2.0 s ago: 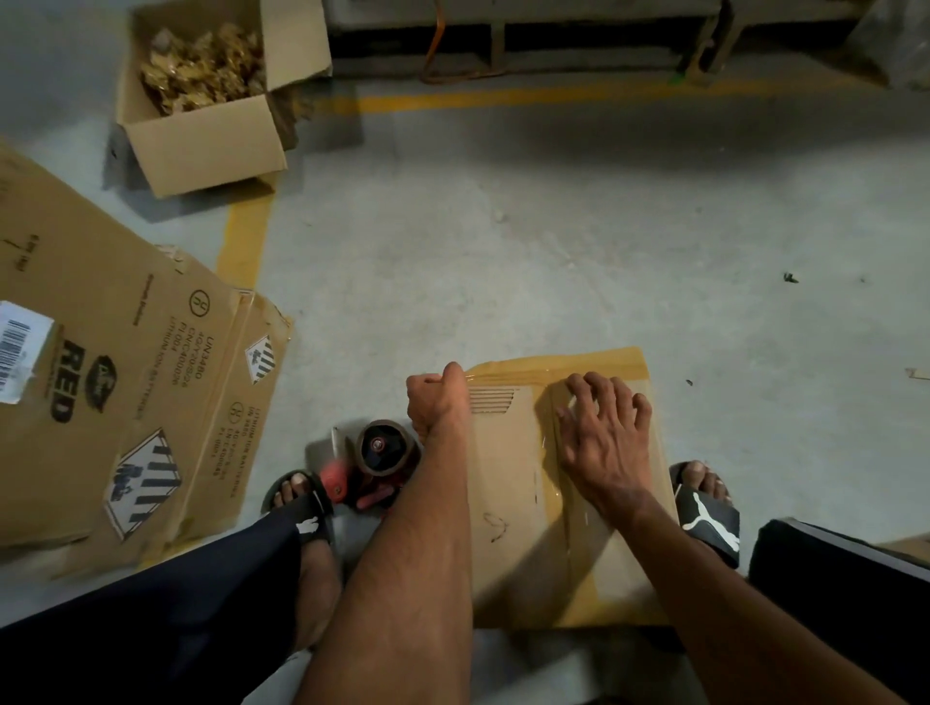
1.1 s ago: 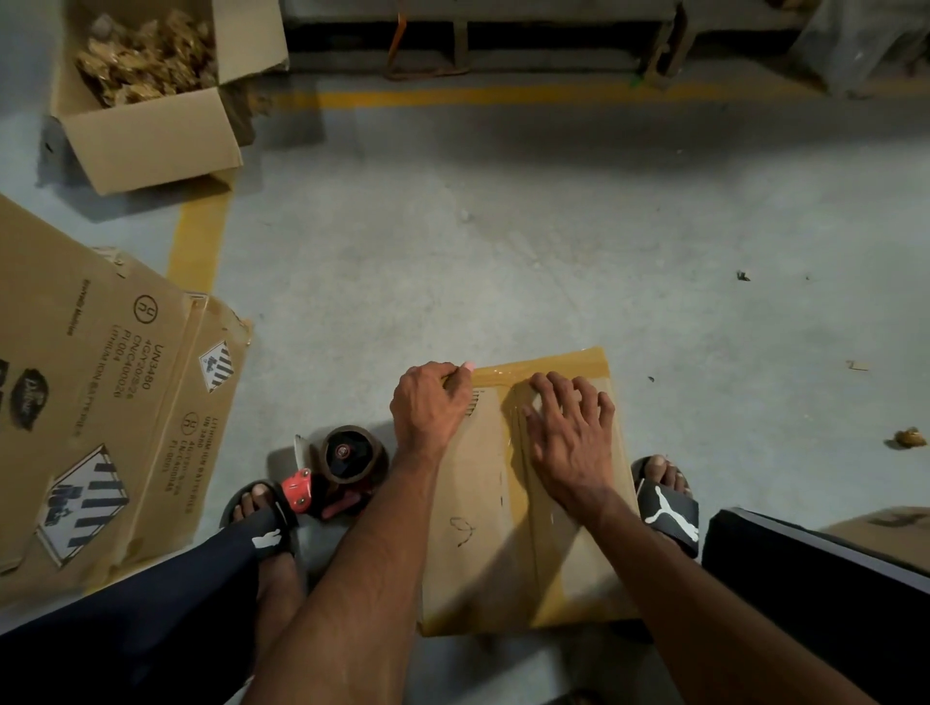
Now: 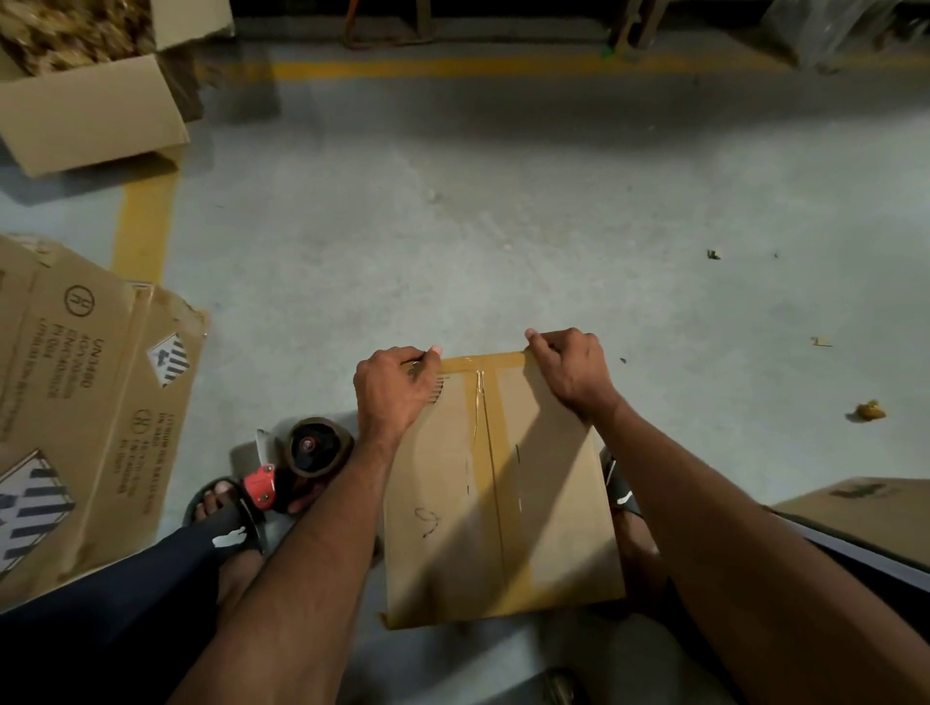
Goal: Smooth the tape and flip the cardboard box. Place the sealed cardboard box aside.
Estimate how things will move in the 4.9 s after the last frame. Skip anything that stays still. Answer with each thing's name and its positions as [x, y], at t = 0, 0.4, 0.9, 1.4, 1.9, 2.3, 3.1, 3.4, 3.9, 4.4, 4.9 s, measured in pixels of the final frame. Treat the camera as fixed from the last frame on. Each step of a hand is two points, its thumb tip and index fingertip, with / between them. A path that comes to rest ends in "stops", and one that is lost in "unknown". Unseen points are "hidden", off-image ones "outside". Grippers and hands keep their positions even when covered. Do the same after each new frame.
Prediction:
small cardboard box with yellow taped seams: [497, 487] [497, 484] [494, 481] [494, 479] [496, 482] [491, 490] outside outside outside hidden hidden
left hand: [432, 342]/[425, 354] [423, 346]/[428, 356] [410, 354]/[409, 378] [410, 357]/[407, 377] [404, 354]/[416, 367] [421, 465]/[391, 419] outside/[234, 540] outside/[231, 630] outside/[213, 542] unknown
right hand: [531, 326]/[558, 366] [534, 334]/[521, 351] [562, 317]/[559, 357] [553, 316]/[559, 362] [545, 319]/[549, 358] [564, 441]/[575, 401] outside/[765, 596] outside/[864, 693] outside unknown

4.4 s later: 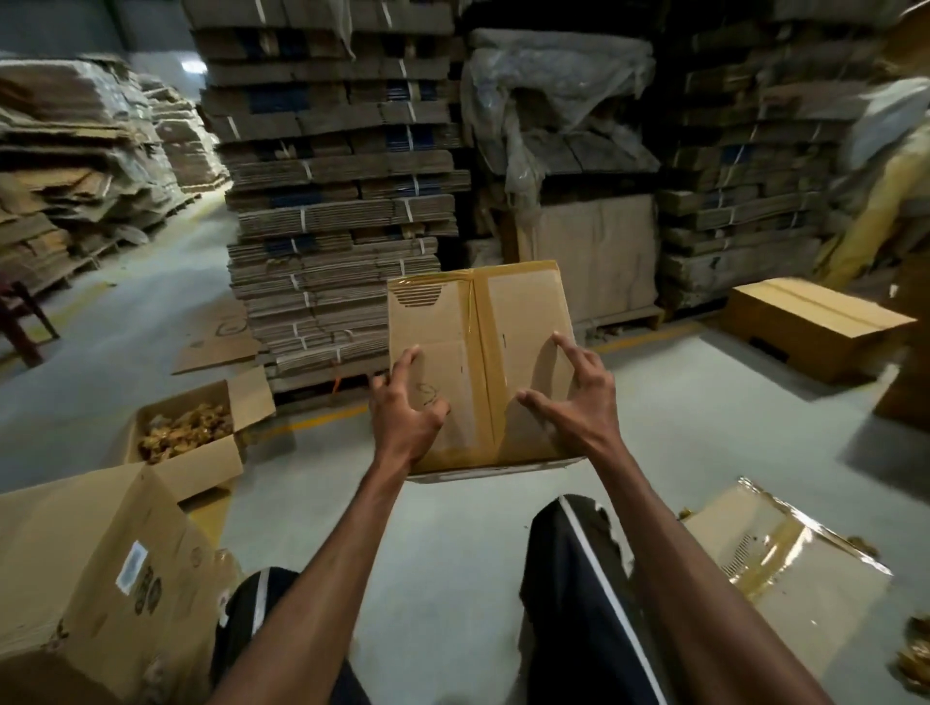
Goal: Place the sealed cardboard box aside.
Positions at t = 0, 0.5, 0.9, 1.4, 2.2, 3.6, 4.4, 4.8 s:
small cardboard box with yellow taped seams: [484, 371] [729, 388] [819, 461] [820, 500] [824, 504] hidden hidden hidden
cardboard box with torn corrugated top: [94, 589] [94, 589] [94, 589] [94, 589] [94, 589] [94, 589] [94, 589] [65, 599]
left hand: [445, 400]/[417, 347] [665, 395]/[654, 344] [750, 446]/[751, 404] [750, 475]/[765, 442] [759, 464]/[755, 449] [226, 543]/[216, 516] [92, 594]/[67, 574] [83, 584]/[50, 568]
right hand: [516, 392]/[557, 335] [754, 420]/[831, 382] [847, 492]/outside [848, 535]/[920, 528] [861, 536]/[928, 538] [232, 537]/[228, 504] [102, 602]/[77, 580] [82, 625]/[75, 601]

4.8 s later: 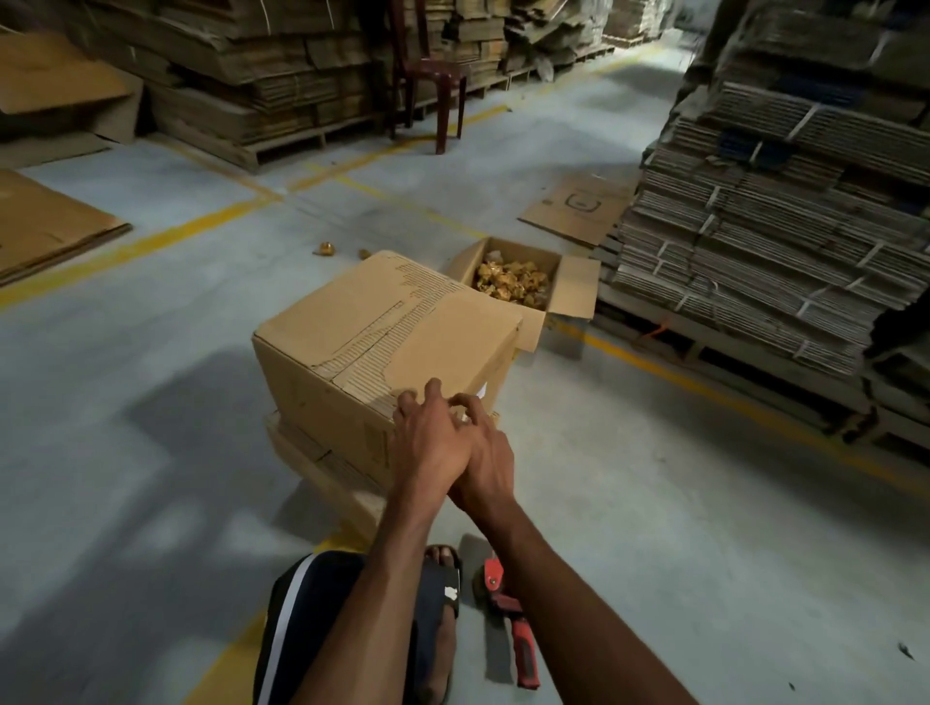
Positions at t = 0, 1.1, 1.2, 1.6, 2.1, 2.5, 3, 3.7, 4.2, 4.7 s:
cardboard box with torn corrugated top: [385, 356] [451, 376] [456, 376] [563, 419] [673, 595] [714, 647] [718, 661] [711, 666] [697, 647] [693, 642]
left hand: [454, 422]/[437, 381] [412, 407]/[386, 384] [422, 417]/[393, 382] [514, 445]/[505, 383] [654, 553]/[657, 502] [690, 622]/[689, 574] [687, 640]/[691, 596] [666, 672]/[666, 612] [634, 672]/[638, 621] [613, 673]/[627, 646]
right hand: [430, 448]/[434, 420] [529, 440]/[550, 404] [524, 445]/[554, 406] [645, 493]/[682, 437] [795, 670]/[844, 631] outside outside outside outside outside/[691, 686]

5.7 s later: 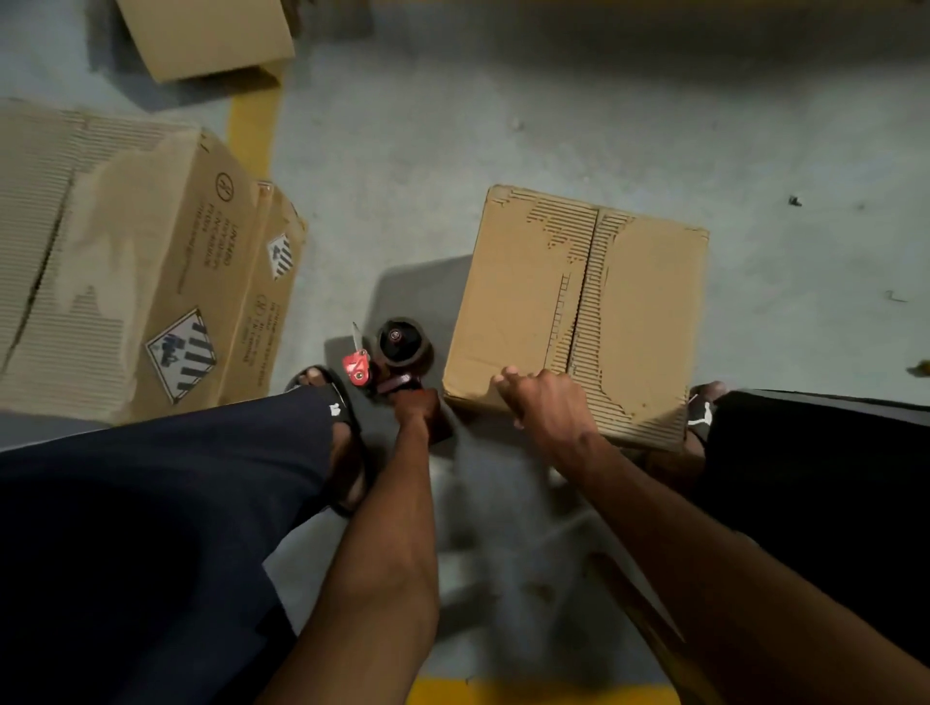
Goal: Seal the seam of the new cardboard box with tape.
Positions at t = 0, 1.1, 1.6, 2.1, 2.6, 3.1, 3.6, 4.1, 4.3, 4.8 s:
cardboard box with torn corrugated top: [581, 317] [588, 358] [593, 348] [592, 360] [555, 349] [538, 333] [546, 327] [555, 350] stops
red tape dispenser with brown tape roll: [389, 363] outside hidden [639, 656] [481, 590] [475, 527] [605, 364] [588, 462] hidden hidden
left hand: [425, 389]/[420, 394] [557, 336]/[543, 369] [621, 305]/[605, 325] [612, 320]/[595, 334] [551, 318]/[523, 335] [540, 306]/[521, 319] [556, 303]/[539, 314] [574, 297]/[545, 319] [606, 268]/[583, 309] [659, 274]/[618, 292]
right hand: [524, 406]/[505, 372] [616, 472]/[634, 431] [603, 480]/[629, 443] [589, 512]/[588, 482] [501, 531]/[518, 433] [612, 426]/[628, 347] [604, 410]/[641, 326] [670, 352]/[688, 291] [713, 317]/[707, 276] [746, 243]/[751, 173]

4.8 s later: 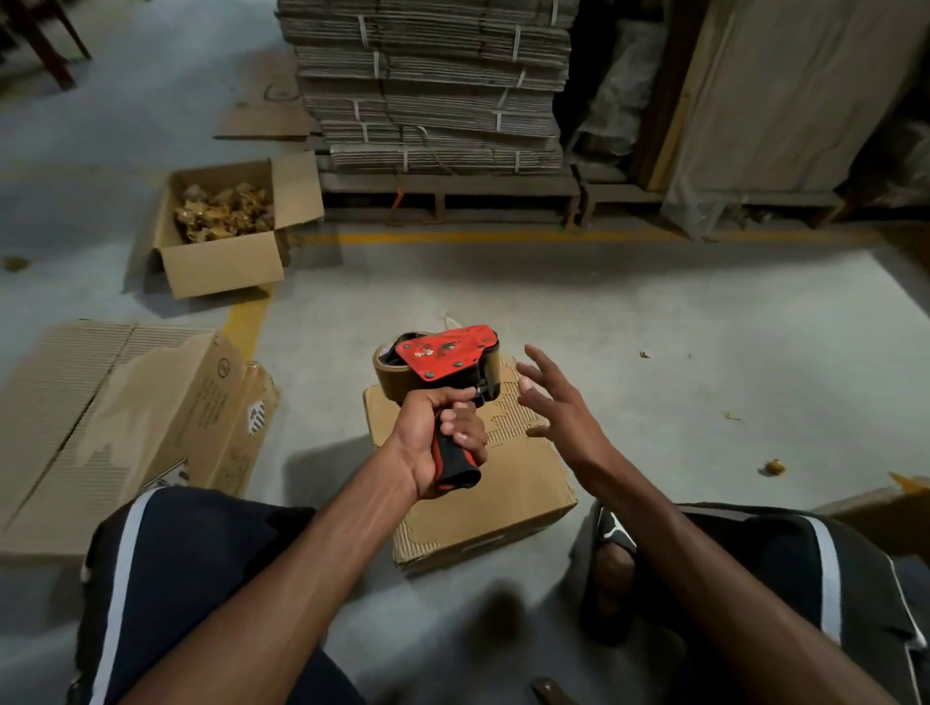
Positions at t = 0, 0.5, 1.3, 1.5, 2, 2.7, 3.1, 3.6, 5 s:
red tape dispenser with brown tape roll: [440, 374] [445, 379] [417, 376] [432, 367] [447, 355] [485, 359] [499, 376] [500, 387] [498, 411]
left hand: [477, 397]/[455, 407] [482, 405]/[460, 412] [457, 398]/[435, 406] [470, 403]/[446, 407] [471, 412]/[449, 412] [479, 434]/[474, 433] [479, 439]/[470, 442] [465, 436]/[463, 449] [472, 426]/[455, 413]
right hand: [521, 380]/[525, 348] [539, 352]/[533, 335] [572, 351]/[555, 344] [577, 355]/[553, 350] [563, 368]/[532, 395] [533, 418]/[519, 425] [547, 406]/[543, 414] [556, 388]/[562, 403] [555, 412]/[558, 418]

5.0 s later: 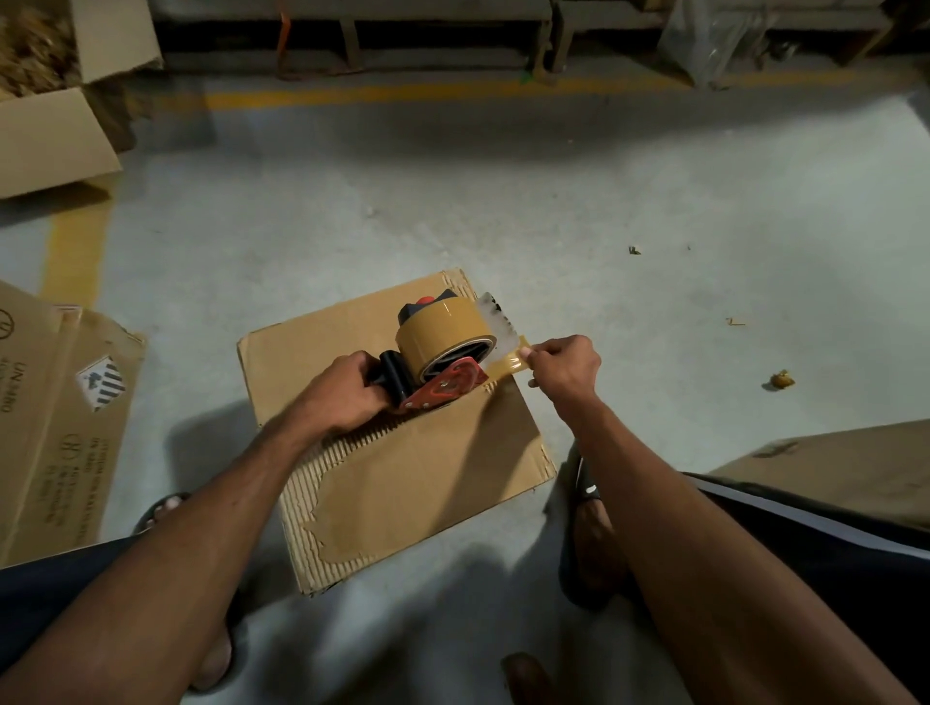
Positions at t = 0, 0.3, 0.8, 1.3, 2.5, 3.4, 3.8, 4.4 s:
red tape dispenser with brown tape roll: [440, 359] [437, 363] [435, 360] [433, 362] [436, 362] [428, 369] [370, 395] [339, 408]
left hand: [402, 387]/[379, 365] [398, 396]/[379, 365] [404, 410]/[383, 397] [400, 403]/[378, 393] [402, 398]/[382, 390] [377, 410]/[357, 391] [319, 442]/[298, 421] [303, 461]/[285, 441]
right hand: [524, 350]/[528, 357] [514, 360]/[531, 356] [511, 350]/[508, 359] [494, 353]/[495, 366] [492, 361]/[495, 362] [493, 364]/[493, 366] [483, 356]/[494, 361] [399, 476]/[435, 415]

